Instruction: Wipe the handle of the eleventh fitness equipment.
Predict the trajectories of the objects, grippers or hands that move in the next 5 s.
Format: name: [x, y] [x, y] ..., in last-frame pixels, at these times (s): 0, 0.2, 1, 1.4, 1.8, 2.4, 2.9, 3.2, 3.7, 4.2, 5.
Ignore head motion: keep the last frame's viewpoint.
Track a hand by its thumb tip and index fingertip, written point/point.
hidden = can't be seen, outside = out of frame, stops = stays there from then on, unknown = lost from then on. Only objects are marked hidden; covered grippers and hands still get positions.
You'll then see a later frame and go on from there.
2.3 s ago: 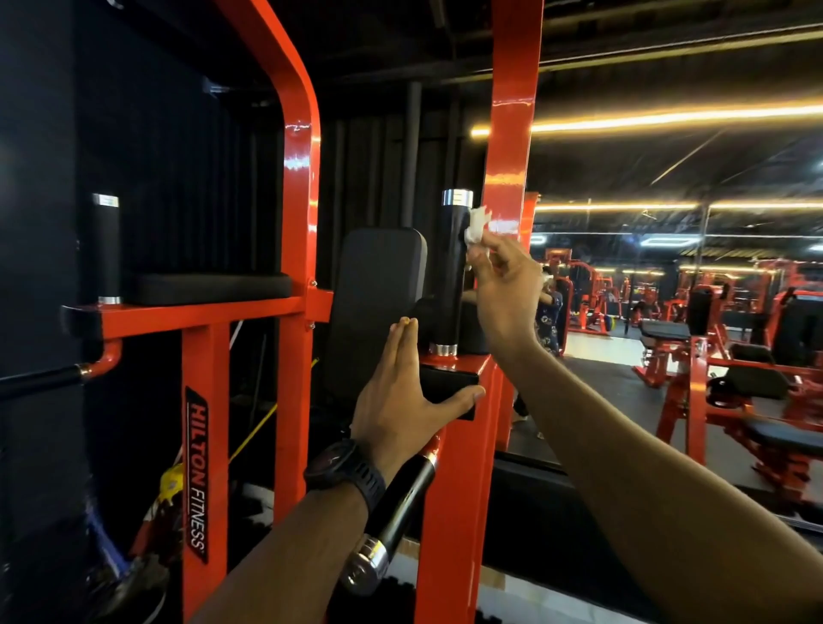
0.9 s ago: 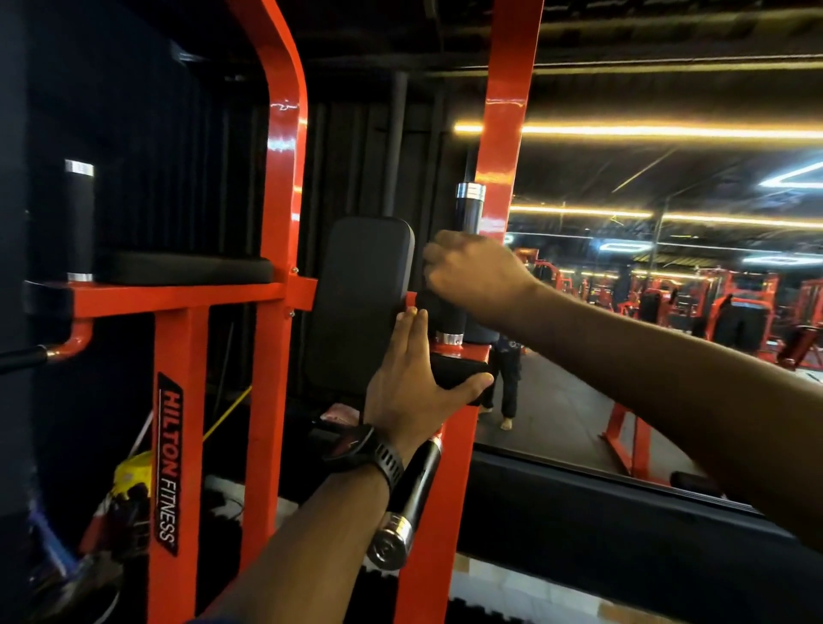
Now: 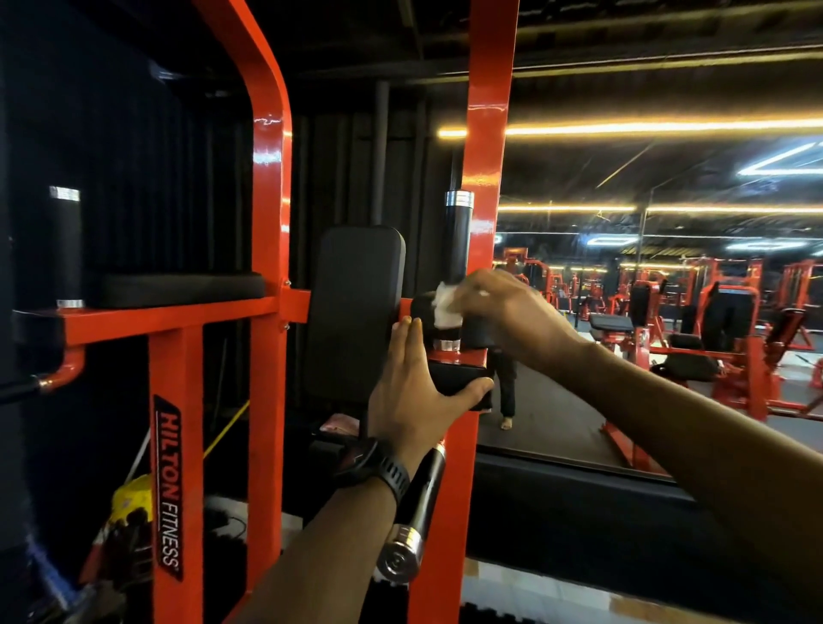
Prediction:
crumpled white wipe: [446, 306] [439, 323] [439, 316] [441, 239] [469, 209] [478, 224] [460, 230] [475, 251] [467, 314] [417, 335] outside
left hand: [487, 375]/[410, 308] [487, 376]/[411, 308] [488, 377]/[414, 307] [488, 377]/[414, 308] [488, 378]/[417, 308] [489, 377]/[419, 310] [490, 377]/[421, 311] [491, 378]/[421, 313] [491, 378]/[419, 315] [423, 363]/[425, 337] outside
right hand: [474, 321]/[455, 310] [462, 331]/[445, 323] [459, 323]/[444, 317] [466, 246]/[454, 237] [467, 236]/[474, 203] [488, 238]/[479, 216] [479, 243]/[462, 228] [476, 249]/[469, 250] [468, 303]/[455, 324] [420, 336]/[417, 333] [29, 416]/[32, 411]

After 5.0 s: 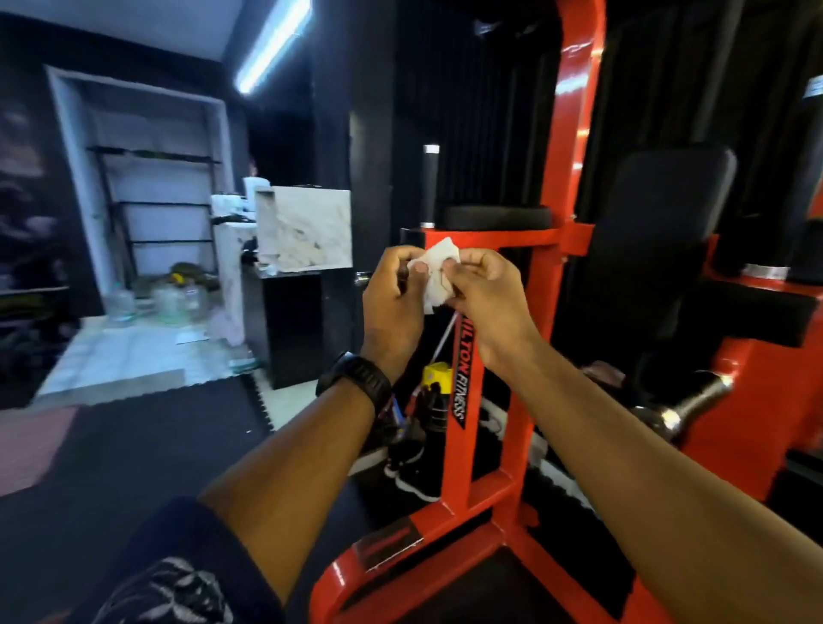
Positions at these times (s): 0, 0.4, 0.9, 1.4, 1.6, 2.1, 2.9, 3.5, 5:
crumpled white wipe: [436, 272] [374, 306] [359, 291] [388, 266] [387, 273] [394, 266] [400, 270] [394, 280] [377, 273]
left hand: [423, 261]/[428, 254] [359, 298]/[363, 293] [345, 282]/[348, 278] [371, 276]/[369, 265] [373, 282]/[370, 267] stops
right hand: [448, 265]/[447, 265] [380, 288]/[380, 296] [368, 294]/[368, 286] [399, 273]/[395, 266] [383, 285]/[384, 276] [390, 279]/[387, 268] [399, 276]/[405, 269] [385, 283]/[386, 283] [386, 272]/[373, 277]

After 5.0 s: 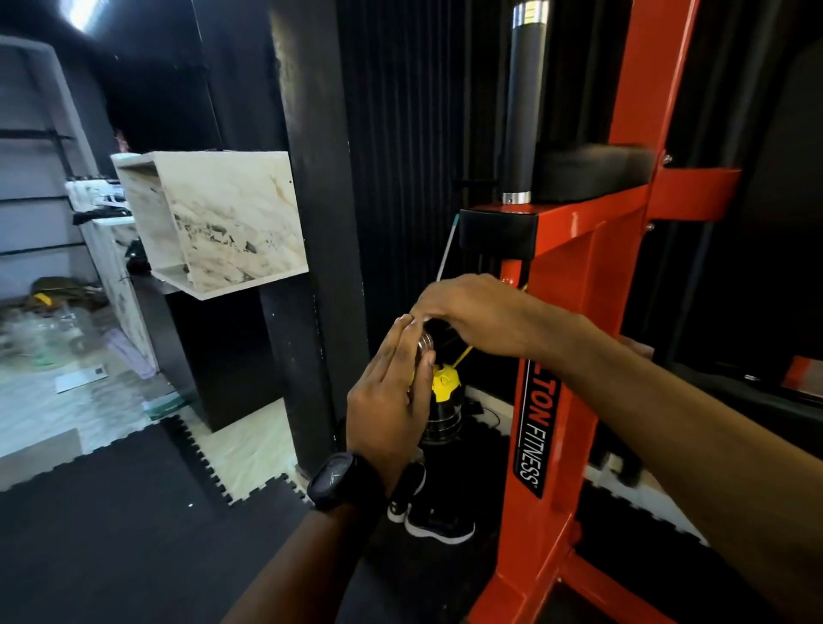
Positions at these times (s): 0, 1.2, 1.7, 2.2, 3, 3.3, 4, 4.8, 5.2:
crumpled white wipe: [426, 318] [478, 294] [491, 311] [471, 328] [461, 299] [439, 306] [463, 301] [490, 295] [475, 332]
right hand: [447, 315]/[419, 328] [484, 314]/[482, 290] [483, 318]/[488, 302] [456, 342]/[455, 333] [474, 318]/[463, 309] [472, 312]/[441, 298] [472, 300]/[439, 311] [488, 308]/[487, 294] [460, 338]/[454, 333]

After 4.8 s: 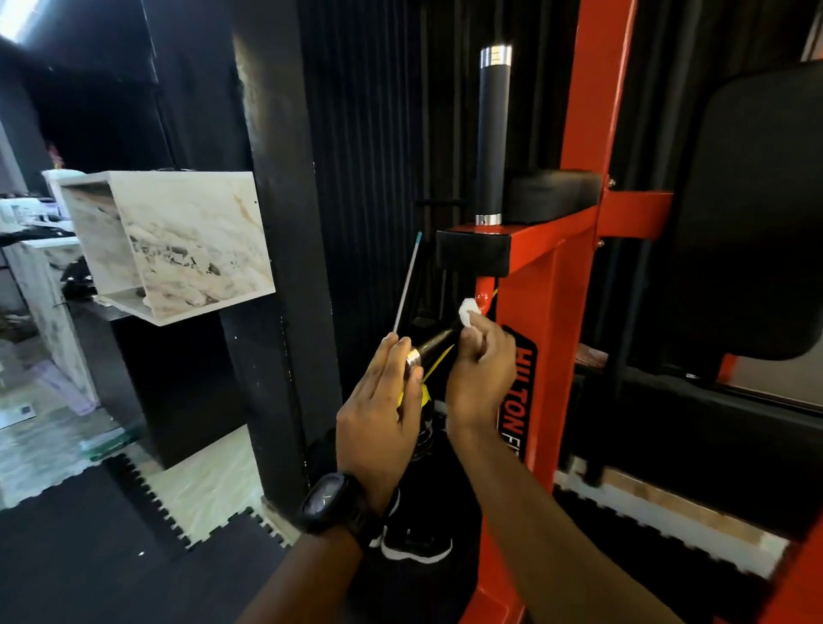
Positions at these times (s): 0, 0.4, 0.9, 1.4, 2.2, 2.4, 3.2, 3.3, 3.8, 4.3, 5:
crumpled white wipe: [469, 311] [457, 347] [432, 335] [475, 223] [491, 154] [479, 166] [491, 144] [470, 145] [487, 100] [480, 109] [471, 120]
left hand: [413, 368]/[401, 337] [414, 369]/[403, 336] [411, 365]/[406, 336] [437, 264]/[423, 228] [481, 217]/[462, 173] [478, 215]/[462, 172] [476, 220]/[472, 199] [476, 219]/[473, 200] [474, 220]/[474, 204] [475, 220]/[474, 219] [476, 221]/[477, 212]
right hand: [469, 324]/[467, 311] [443, 354]/[437, 349] [426, 353]/[414, 343] [486, 241]/[480, 222] [495, 165]/[497, 152] [494, 188]/[481, 168] [495, 137]/[487, 118] [490, 152]/[477, 133] [492, 91]/[487, 83] [479, 213]/[465, 200] [489, 111]/[478, 109]

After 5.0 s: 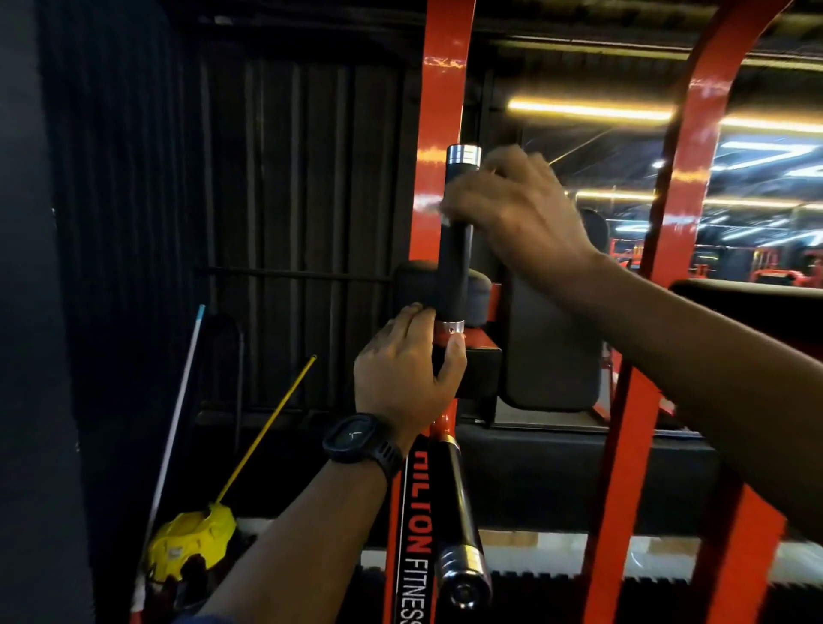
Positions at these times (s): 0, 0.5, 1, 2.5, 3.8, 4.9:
crumpled white wipe: [442, 214] [422, 271] [450, 286] [477, 210] [426, 220] hidden
right hand: [471, 210]/[450, 204] [451, 275]/[440, 268] [463, 300]/[457, 292] [475, 221]/[472, 205] [451, 254]/[436, 244] [453, 288]/[450, 281]

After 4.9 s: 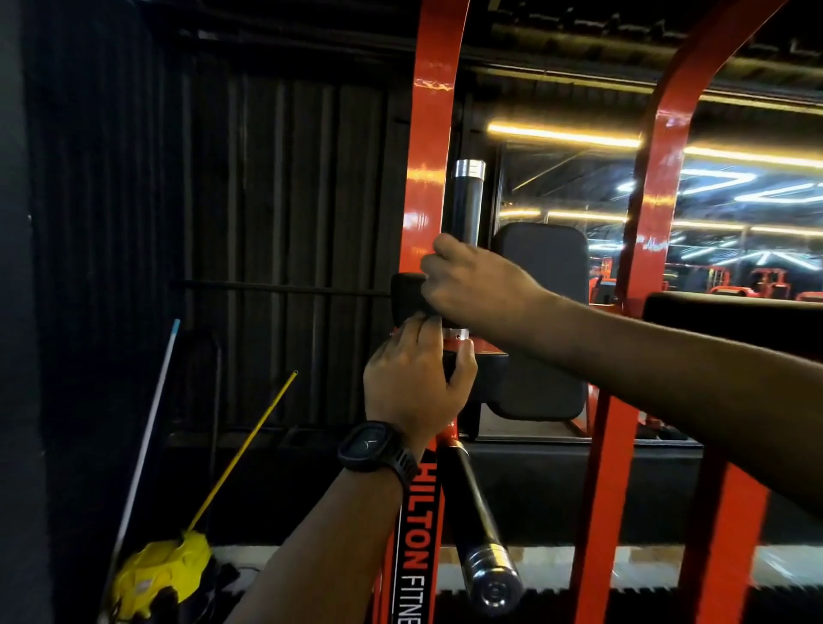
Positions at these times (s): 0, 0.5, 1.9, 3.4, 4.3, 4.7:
crumpled white wipe: hidden [438, 301] [478, 264] [434, 201] [437, 278] [468, 288]
right hand: [459, 296]/[456, 289] [464, 313]/[441, 303] [485, 271]/[483, 262] [458, 228]/[441, 208] [455, 297]/[444, 281] [478, 291]/[475, 283]

